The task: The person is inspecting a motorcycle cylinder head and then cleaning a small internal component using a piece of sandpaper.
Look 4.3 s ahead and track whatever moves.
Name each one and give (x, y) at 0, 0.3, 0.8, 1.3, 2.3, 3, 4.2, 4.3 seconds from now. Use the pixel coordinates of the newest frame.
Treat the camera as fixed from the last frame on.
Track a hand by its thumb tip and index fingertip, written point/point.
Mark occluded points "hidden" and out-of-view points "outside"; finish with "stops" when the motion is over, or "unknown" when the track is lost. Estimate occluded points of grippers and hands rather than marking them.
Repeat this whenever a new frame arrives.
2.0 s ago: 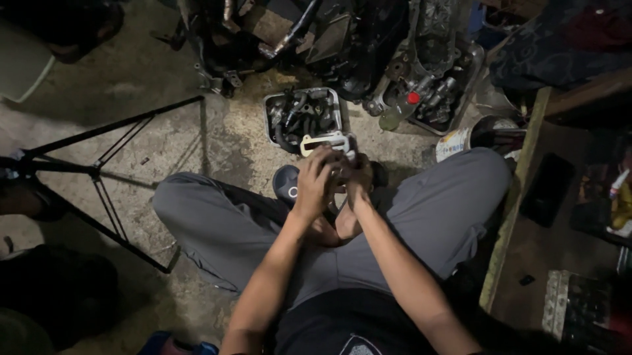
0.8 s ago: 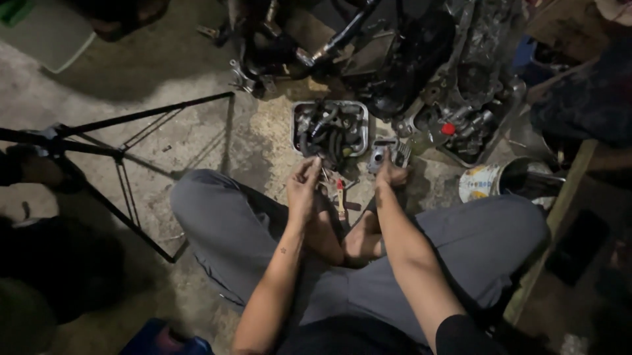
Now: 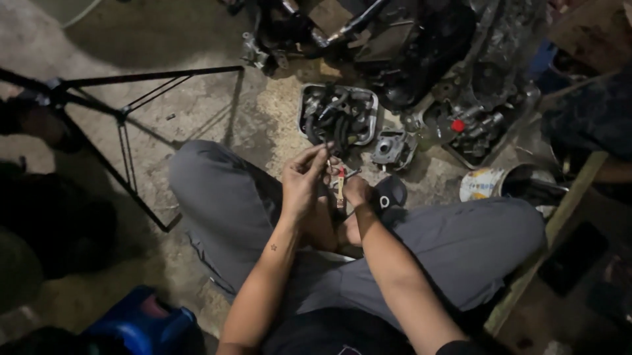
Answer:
small metal engine valve: (329, 161) (339, 159) (357, 161) (389, 144) (421, 116) (453, 126) (456, 129) (459, 126)
reddish-brown piece of sandpaper: hidden hidden hidden hidden (451, 109) (466, 123) (470, 123) (477, 117)
left hand: (325, 152)/(327, 144) (337, 157)/(335, 139) (359, 174)/(352, 138) (397, 155)/(389, 101) (423, 104)/(425, 101) (454, 133)/(460, 124) (448, 123)/(455, 137) (452, 128)/(461, 131)
right hand: (349, 188)/(351, 185) (342, 195)/(346, 184) (337, 180)/(341, 169) (358, 124)/(359, 119) (455, 122)/(469, 108) (469, 126)/(476, 108) (472, 124)/(473, 109) (476, 121)/(477, 105)

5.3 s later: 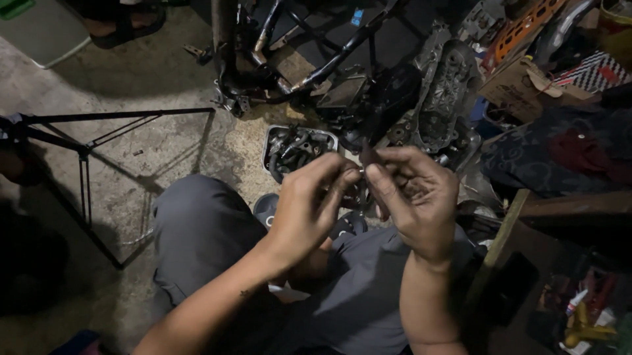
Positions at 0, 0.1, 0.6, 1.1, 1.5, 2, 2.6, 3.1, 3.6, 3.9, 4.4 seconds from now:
small metal engine valve: (359, 173) (357, 171) (360, 172) (362, 171) (365, 172) (342, 109) (340, 55) (347, 72) (335, 90) (347, 97) (355, 82)
reddish-brown piece of sandpaper: (368, 160) (367, 162) (369, 159) (371, 154) (370, 155) (387, 121) (354, 54) (357, 66) (395, 86) (383, 95) (378, 87)
left hand: (354, 171)/(358, 178) (354, 170)/(357, 176) (356, 171)/(358, 180) (359, 169)/(362, 177) (360, 174)/(365, 188) (330, 105)/(345, 108) (342, 57)/(350, 66) (348, 75)/(353, 80) (329, 79)/(336, 86) (340, 85)/(347, 83) (350, 77)/(359, 69)
right hand: (372, 169)/(372, 155) (371, 170)/(372, 157) (373, 167)/(372, 155) (372, 161)/(374, 147) (370, 164)/(371, 151) (400, 121)/(401, 98) (353, 69)/(356, 49) (364, 76)/(364, 61) (407, 80)/(407, 67) (394, 92)/(393, 83) (382, 87)/(393, 75)

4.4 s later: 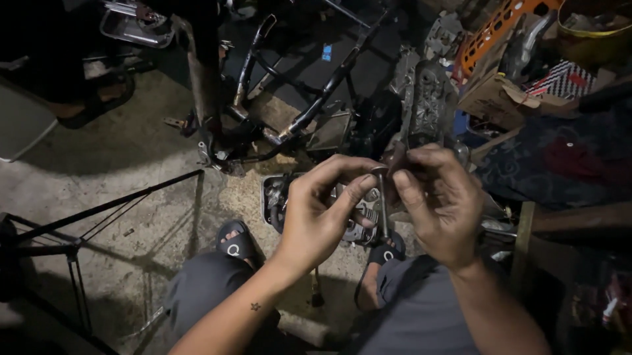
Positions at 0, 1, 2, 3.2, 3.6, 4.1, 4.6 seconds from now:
reddish-brown piece of sandpaper: (396, 170) (402, 169) (427, 163) (399, 172) (412, 155) (432, 140) (402, 154)
left hand: (375, 177)/(382, 167) (386, 175)/(392, 182) (368, 168)/(376, 177) (372, 170)/(375, 186) (372, 172)/(375, 184) (366, 164)/(369, 181) (367, 163)/(370, 179)
right hand: (402, 171)/(409, 156) (408, 173)/(411, 159) (426, 173)/(445, 169) (400, 205)/(405, 183) (409, 183)/(419, 172) (436, 165)/(441, 155) (406, 182)/(411, 142)

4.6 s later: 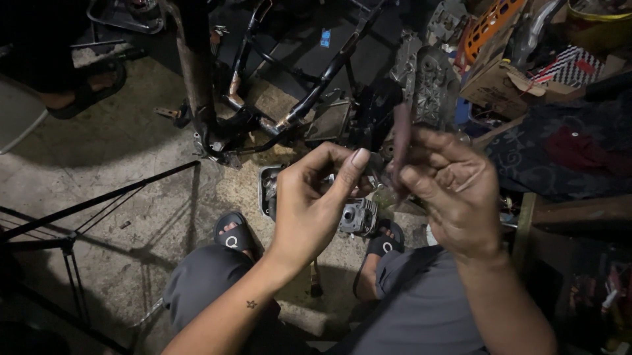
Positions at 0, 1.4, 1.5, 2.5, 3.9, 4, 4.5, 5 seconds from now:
small metal engine valve: (373, 165) (382, 175) (390, 176) (386, 178) (387, 173) (387, 178) stops
reddish-brown piece of sandpaper: (401, 146) (394, 153) (407, 148) (398, 157) (403, 154) (403, 151) (389, 155) (383, 152)
left hand: (364, 157)/(367, 174) (374, 178)/(380, 181) (383, 187)/(389, 177) (373, 177)/(379, 181) (378, 179)/(382, 176) (375, 182)/(379, 180) (371, 173)/(373, 178) (369, 179)/(374, 180)
right hand: (405, 176)/(411, 134) (397, 178)/(405, 168) (406, 172)/(416, 164) (401, 177)/(410, 172) (402, 176)/(412, 172) (403, 175)/(413, 171) (392, 174)/(402, 171) (394, 176)/(400, 167)

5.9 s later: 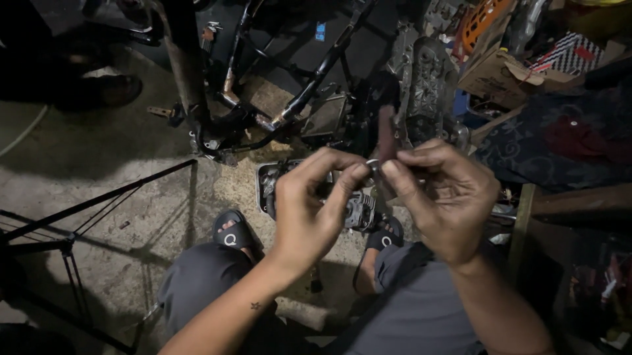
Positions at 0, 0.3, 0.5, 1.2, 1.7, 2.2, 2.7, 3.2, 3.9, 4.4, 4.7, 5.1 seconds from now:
reddish-brown piece of sandpaper: (386, 143) (377, 148) (377, 147) (407, 138) (391, 146) (379, 147) (373, 150) (415, 126) (393, 140) (394, 141) (393, 141) (386, 141)
left hand: (363, 168)/(367, 169) (357, 166)/(363, 167) (359, 169)/(366, 170) (362, 162)/(367, 169) (354, 157)/(363, 161) (356, 163)/(362, 166) (357, 165)/(362, 168) (362, 165)/(368, 170) (362, 159)/(371, 166) stops
right hand: (388, 165)/(397, 160) (386, 168)/(393, 163) (384, 168)/(392, 162) (412, 153)/(420, 149) (390, 166)/(401, 160) (384, 164)/(393, 157) (381, 167)/(389, 159) (416, 141)/(426, 140) (388, 162)/(402, 150) (386, 163)/(402, 153) stops

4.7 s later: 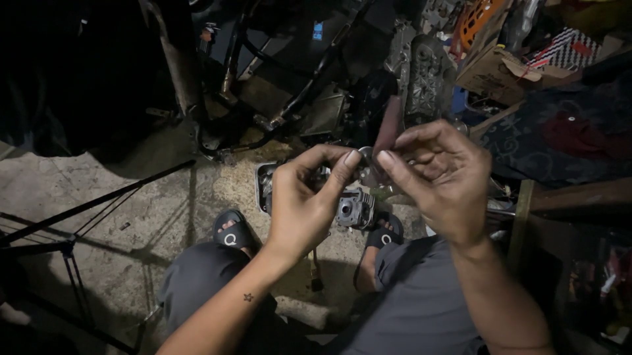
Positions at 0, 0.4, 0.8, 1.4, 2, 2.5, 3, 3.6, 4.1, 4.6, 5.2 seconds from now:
small metal engine valve: (366, 157) (363, 156) (369, 160) (365, 157) (370, 161) (376, 167) (373, 164) (374, 165) (363, 158) stops
reddish-brown piece of sandpaper: (387, 136) (381, 137) (384, 137) (393, 136) (382, 139) (418, 117) (389, 139) (407, 115) (379, 143) stops
left hand: (355, 155)/(362, 158) (353, 155)/(360, 159) (360, 162)/(364, 165) (356, 154)/(364, 161) (363, 165)/(365, 167) (366, 164)/(370, 168) (363, 161)/(368, 168) (362, 162)/(364, 167) (354, 155)/(361, 163) (355, 157)/(361, 162) (356, 159)/(363, 157)
right hand: (380, 159)/(394, 146) (379, 161)/(392, 148) (392, 149)/(401, 137) (395, 154)/(406, 145) (386, 158)/(397, 145) (419, 132)/(429, 128) (388, 157)/(401, 146) (409, 136)/(415, 131) (381, 163)/(394, 153) (386, 166)/(400, 153) (382, 163)/(396, 154)

